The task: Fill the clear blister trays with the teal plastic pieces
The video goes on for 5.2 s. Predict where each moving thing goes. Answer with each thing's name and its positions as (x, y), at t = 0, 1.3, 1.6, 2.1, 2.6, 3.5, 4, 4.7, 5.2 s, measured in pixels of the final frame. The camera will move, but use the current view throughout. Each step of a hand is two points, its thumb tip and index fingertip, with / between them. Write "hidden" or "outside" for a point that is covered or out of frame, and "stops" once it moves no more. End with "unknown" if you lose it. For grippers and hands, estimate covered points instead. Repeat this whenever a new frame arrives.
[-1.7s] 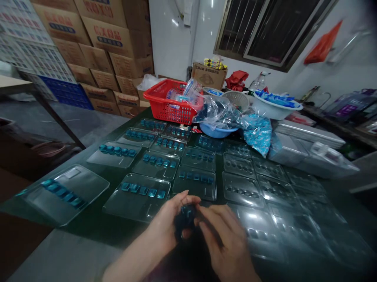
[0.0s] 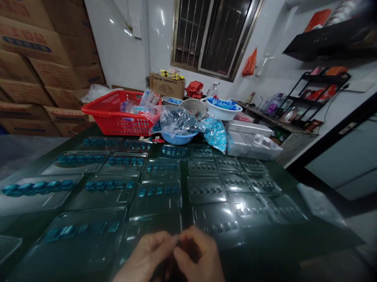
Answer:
handful of teal plastic pieces: hidden (155, 242) (162, 241) (167, 236) hidden hidden (173, 247) (172, 245) hidden
teal plastic piece: hidden hidden hidden (173, 238) (183, 231) (188, 235) (220, 227) (206, 223) hidden
right hand: (179, 249)/(177, 248) (206, 233)/(199, 232) (199, 238)/(195, 218) (179, 251)/(172, 242) (185, 237)/(185, 236) (195, 248)/(191, 240) (224, 235)/(221, 228) (210, 226)/(205, 219) (184, 246)/(180, 243)

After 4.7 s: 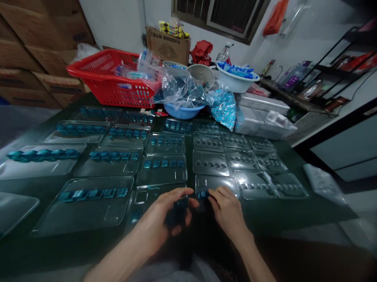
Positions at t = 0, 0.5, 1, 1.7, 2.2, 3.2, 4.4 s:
teal plastic piece: hidden hidden (197, 199) (195, 198) (197, 202) (218, 195) (217, 194)
left hand: (183, 192)/(192, 191) (188, 193)/(199, 197) (196, 199)/(198, 204) (195, 198)/(196, 196) (192, 202)/(192, 212) (191, 203)/(195, 197) (189, 202)/(194, 194)
right hand: (213, 197)/(208, 191) (189, 213)/(185, 211) (202, 196)/(198, 197) (198, 202)/(199, 205) (198, 202)/(202, 206) (227, 199)/(221, 193) (202, 219)/(197, 211)

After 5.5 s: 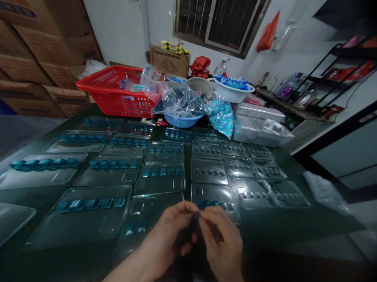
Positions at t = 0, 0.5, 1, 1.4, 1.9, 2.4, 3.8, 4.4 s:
handful of teal plastic pieces: (183, 236) hidden hidden hidden hidden (189, 234) (187, 220) (192, 229)
teal plastic piece: (196, 217) (191, 222) (192, 222) (201, 217) (204, 215) (228, 211) (224, 206) (224, 206)
left hand: (195, 215)/(198, 213) (193, 223)/(194, 217) (190, 220)/(193, 219) (198, 217)/(194, 220) (202, 214)/(196, 213) (204, 216)/(205, 214) (189, 199)/(199, 201) (197, 213)/(202, 210)
right hand: (204, 223)/(199, 218) (199, 226)/(192, 226) (198, 228)/(197, 233) (200, 221)/(204, 227) (209, 228)/(205, 217) (231, 220)/(229, 214) (226, 218)/(224, 199) (214, 230)/(208, 225)

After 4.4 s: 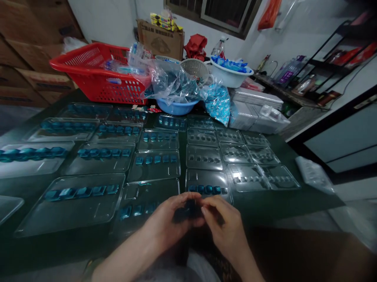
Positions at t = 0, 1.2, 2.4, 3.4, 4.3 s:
handful of teal plastic pieces: (185, 211) hidden hidden (184, 216) (178, 202)
teal plastic piece: (199, 204) (202, 206) (200, 208) (224, 188) (222, 189)
left hand: (190, 197)/(196, 194) (200, 207)/(201, 210) (198, 201)/(192, 209) (197, 199)/(201, 202) (189, 199)/(192, 188)
right hand: (207, 211)/(201, 208) (206, 211)/(209, 211) (208, 210)/(208, 207) (230, 190)/(225, 185) (194, 206)/(189, 207)

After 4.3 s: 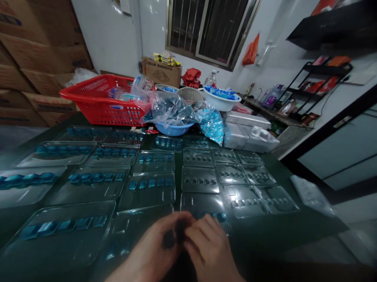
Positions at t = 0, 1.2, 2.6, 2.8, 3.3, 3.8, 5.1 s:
handful of teal plastic pieces: (173, 235) hidden (162, 233) (154, 223) (147, 223) (149, 215) hidden
teal plastic piece: hidden hidden (175, 222) (194, 187) (188, 178) (183, 180) (183, 180)
left hand: (185, 230)/(188, 217) (185, 226)/(177, 231) (177, 206)/(173, 217) (168, 201)/(172, 207) (159, 202)/(167, 208) (157, 198)/(161, 196) (174, 213)/(173, 226)

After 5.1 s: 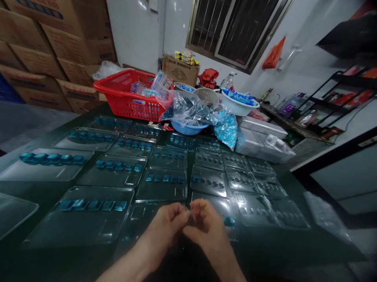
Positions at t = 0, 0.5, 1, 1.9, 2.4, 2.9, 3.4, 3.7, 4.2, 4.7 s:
teal plastic piece: (190, 211) (193, 219) (196, 219) (197, 214) (215, 182) (203, 179) stops
teal plastic piece: hidden hidden hidden hidden hidden hidden hidden (185, 203) (190, 208) (192, 209)
left hand: (191, 209)/(189, 221) (194, 213)/(194, 226) (197, 212)/(193, 225) (194, 208)/(188, 218) (189, 215)/(191, 205) (187, 210)/(189, 200) (181, 208)/(184, 191) (187, 209)/(191, 194) (192, 209)/(191, 205) (190, 206)/(190, 214)
right hand: (187, 231)/(192, 208) (189, 231)/(197, 226) (193, 230)/(201, 222) (200, 224)/(201, 215) (218, 186)/(215, 181) (207, 179)/(204, 178) (202, 190)/(200, 176) (191, 210)/(186, 202) (197, 215)/(189, 208) (197, 216)/(192, 210)

